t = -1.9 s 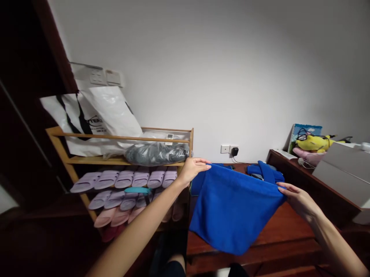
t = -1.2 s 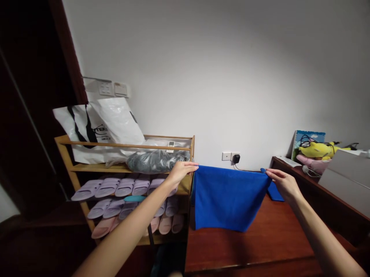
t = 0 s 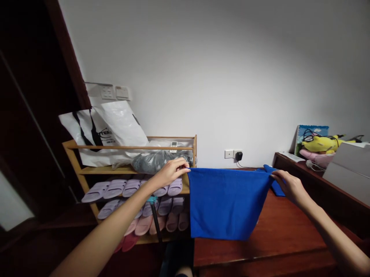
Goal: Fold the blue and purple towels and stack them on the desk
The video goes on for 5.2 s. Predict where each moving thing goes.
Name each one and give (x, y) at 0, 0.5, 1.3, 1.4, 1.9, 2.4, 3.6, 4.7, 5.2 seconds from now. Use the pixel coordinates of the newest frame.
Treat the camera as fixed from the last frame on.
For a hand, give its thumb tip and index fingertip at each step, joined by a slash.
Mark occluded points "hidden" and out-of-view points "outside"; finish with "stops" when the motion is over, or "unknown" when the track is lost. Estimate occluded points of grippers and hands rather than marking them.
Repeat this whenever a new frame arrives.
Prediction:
blue towel: (227, 202) (229, 233) (225, 221) (225, 219) (224, 218) (223, 219) (222, 221) (226, 239) (228, 239)
blue towel stack with green trim: (219, 174) (219, 174) (219, 174) (219, 174) (219, 174) (219, 174) (222, 174) (225, 186) (221, 183)
left hand: (190, 170)/(188, 172) (177, 202)/(176, 207) (203, 179)/(200, 184) (202, 178)/(201, 181) (204, 179)/(203, 179) (217, 207)/(217, 196) (214, 208)/(213, 195) (216, 246)/(215, 223) (206, 214)/(206, 211)
right hand: (272, 177)/(271, 177) (301, 214)/(295, 205) (249, 181)/(250, 185) (247, 181)/(248, 184) (239, 183)/(239, 182) (229, 201)/(231, 193) (231, 205)/(232, 196) (243, 243)/(243, 225) (248, 215)/(249, 214)

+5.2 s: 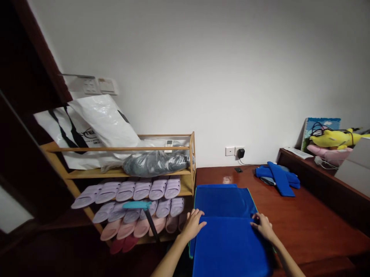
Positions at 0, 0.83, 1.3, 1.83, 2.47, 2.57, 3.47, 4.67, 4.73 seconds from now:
blue towel: (230, 248) (234, 239) (230, 222) (226, 218) (223, 217) (223, 218) (221, 211) stops
blue towel stack with green trim: (224, 203) (224, 203) (224, 203) (224, 203) (224, 203) (224, 203) (224, 203) (224, 203) (247, 193)
left hand: (206, 220)/(206, 216) (195, 200)/(192, 202) (194, 183)/(192, 184) (202, 178)/(199, 176) (203, 182)/(201, 181) (203, 183)/(201, 181) (210, 193)/(209, 185) unknown
right hand: (252, 220)/(252, 219) (278, 203)/(277, 201) (268, 183)/(267, 182) (250, 179)/(249, 178) (237, 185)/(238, 183) unknown

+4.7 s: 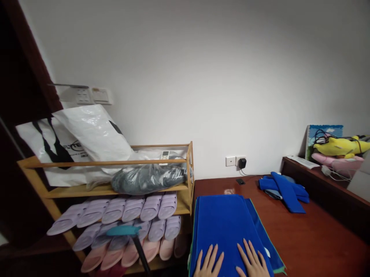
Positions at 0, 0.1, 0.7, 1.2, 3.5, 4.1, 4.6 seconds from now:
blue towel: (227, 233) (227, 232) (222, 207) (221, 200) stops
blue towel stack with green trim: (262, 233) (261, 231) (251, 207) (248, 201) stops
blue towel: (288, 192) (288, 192) (288, 192) (288, 192) hidden hidden (236, 271)
blue towel: (271, 185) (271, 185) (271, 185) (271, 185) (271, 185) (271, 185) (301, 211)
gray-blue towel: (275, 194) (275, 194) (275, 194) (275, 194) (275, 194) (280, 197) (299, 224)
right hand: (236, 267)/(237, 246) (236, 260)/(236, 239) (232, 239)/(232, 223) (259, 214)/(257, 209) (269, 210)/(271, 207) (277, 204)/(280, 205) (308, 244)/(311, 243)

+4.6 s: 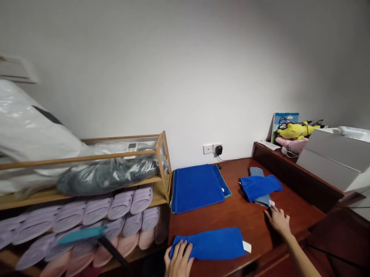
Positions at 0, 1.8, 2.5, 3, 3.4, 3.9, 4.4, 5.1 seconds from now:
blue towel: (208, 245) (224, 229) (217, 238) (214, 244) (229, 240) (223, 248) (227, 249) (228, 248)
gray-blue towel: (261, 196) (267, 207) stops
left hand: (188, 256)/(194, 245) (232, 264)/(235, 256) (223, 261)/(224, 244) outside/(180, 261) (236, 271)/(232, 245) outside/(181, 266) outside/(171, 263) (171, 246)/(165, 236)
right hand: (266, 210)/(268, 208) (246, 248)/(241, 236) (226, 242)/(223, 226) (226, 243)/(226, 224) (241, 240)/(240, 223) (245, 240)/(244, 222) (259, 243)/(255, 225) (272, 218)/(274, 217)

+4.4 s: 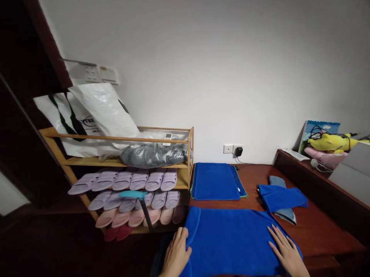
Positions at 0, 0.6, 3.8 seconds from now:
blue towel: (237, 242) (238, 242) (246, 220)
left hand: (184, 248)/(190, 233) (191, 220)/(186, 212) (208, 235)/(211, 217)
right hand: (272, 246)/(269, 228) (289, 227)/(292, 227) (262, 236)/(261, 220)

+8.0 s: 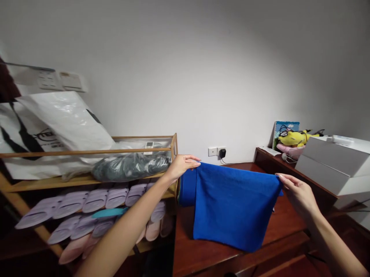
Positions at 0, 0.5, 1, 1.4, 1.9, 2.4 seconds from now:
blue towel: (233, 206) (224, 204) (219, 207) (217, 208) (214, 228) (215, 247)
left hand: (201, 165)/(201, 162) (191, 169)/(189, 166) (186, 174)/(184, 171) (181, 179)/(178, 179) (156, 209)/(150, 207) (169, 209)/(166, 203)
right hand: (279, 178)/(276, 175) (264, 172)/(262, 168) (257, 176)/(256, 169) (259, 178)/(259, 177) (281, 188)/(280, 184) (258, 192)/(258, 191)

